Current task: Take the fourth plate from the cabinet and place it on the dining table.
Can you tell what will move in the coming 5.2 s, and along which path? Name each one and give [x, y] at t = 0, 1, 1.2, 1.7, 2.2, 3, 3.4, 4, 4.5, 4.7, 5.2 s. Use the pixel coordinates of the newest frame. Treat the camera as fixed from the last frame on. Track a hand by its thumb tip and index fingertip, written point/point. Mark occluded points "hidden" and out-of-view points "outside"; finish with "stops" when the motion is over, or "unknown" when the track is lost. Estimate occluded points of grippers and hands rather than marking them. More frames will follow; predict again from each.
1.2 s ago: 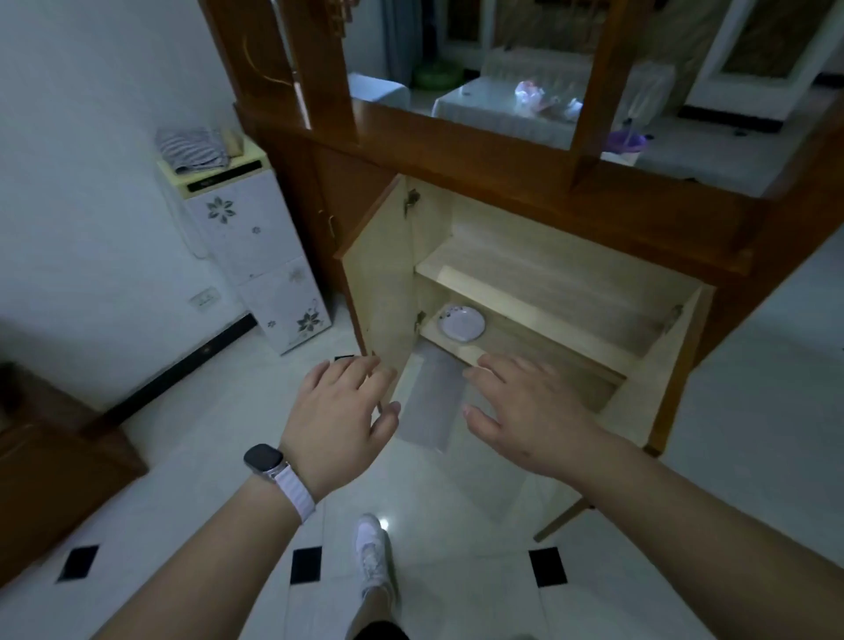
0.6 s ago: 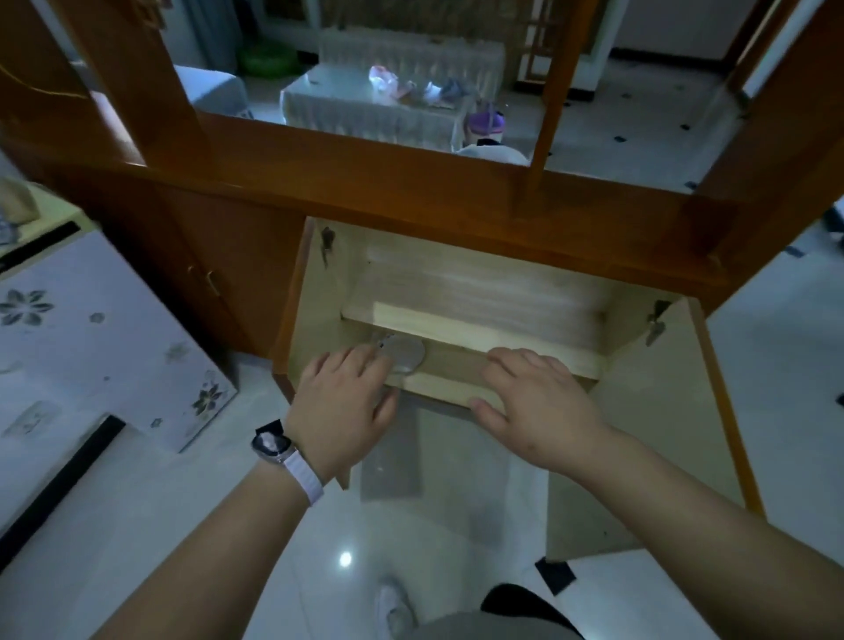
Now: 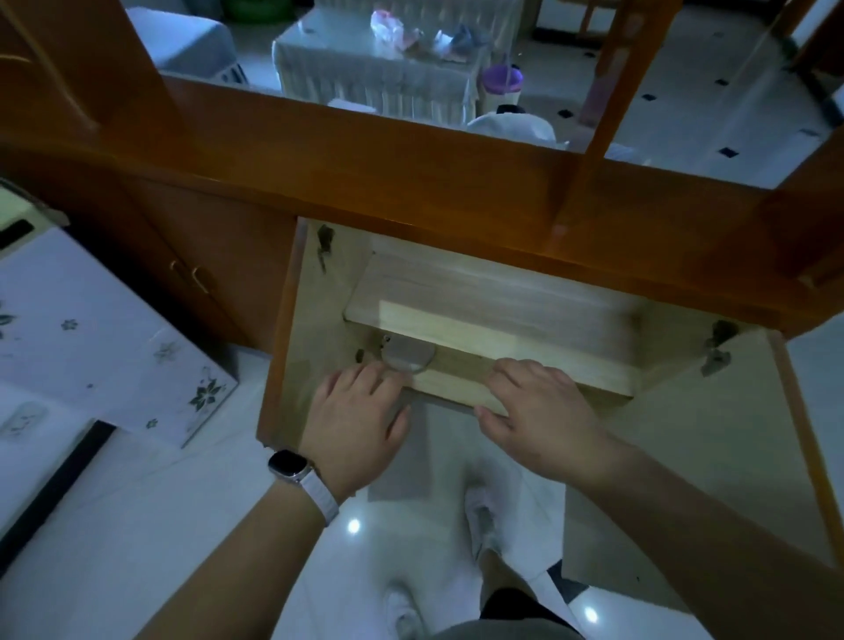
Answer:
white plate with cartoon rim: [407, 350] [407, 350] [407, 350] [407, 350] [411, 352] [421, 372] [424, 397] [435, 387] [540, 389] [671, 453] outside
left hand: [403, 409]/[396, 387] [416, 377]/[409, 368] [411, 388]/[404, 383] [400, 379]/[391, 373] [395, 361]/[394, 360] [405, 387]/[398, 374] [410, 428]/[398, 412] [410, 433]/[400, 398] [474, 428]/[469, 376] [563, 465]/[567, 408] outside
right hand: [481, 411]/[487, 390] [441, 381]/[441, 374] [436, 391]/[437, 383] [428, 383]/[433, 379] [425, 359]/[425, 361] [444, 382]/[440, 371] [457, 408]/[446, 394] [485, 409]/[477, 391] [596, 429]/[589, 392] [708, 499]/[702, 455] outside

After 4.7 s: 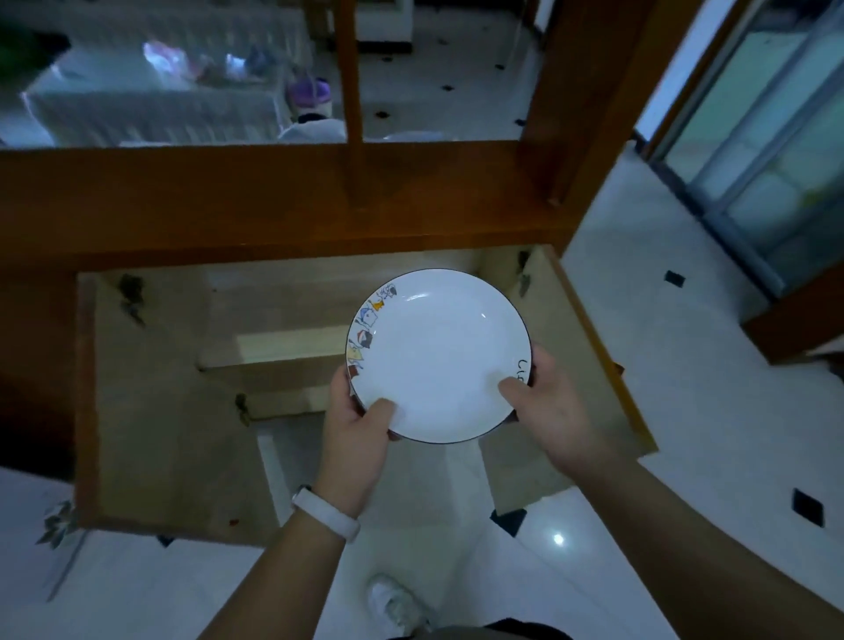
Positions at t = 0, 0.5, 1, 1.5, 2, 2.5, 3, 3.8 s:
white plate with cartoon rim: [439, 356] outside hidden hidden hidden hidden hidden hidden
left hand: [391, 408]/[383, 359] [726, 569]/[728, 498] outside outside outside unknown
right hand: [507, 386]/[489, 353] outside outside unknown

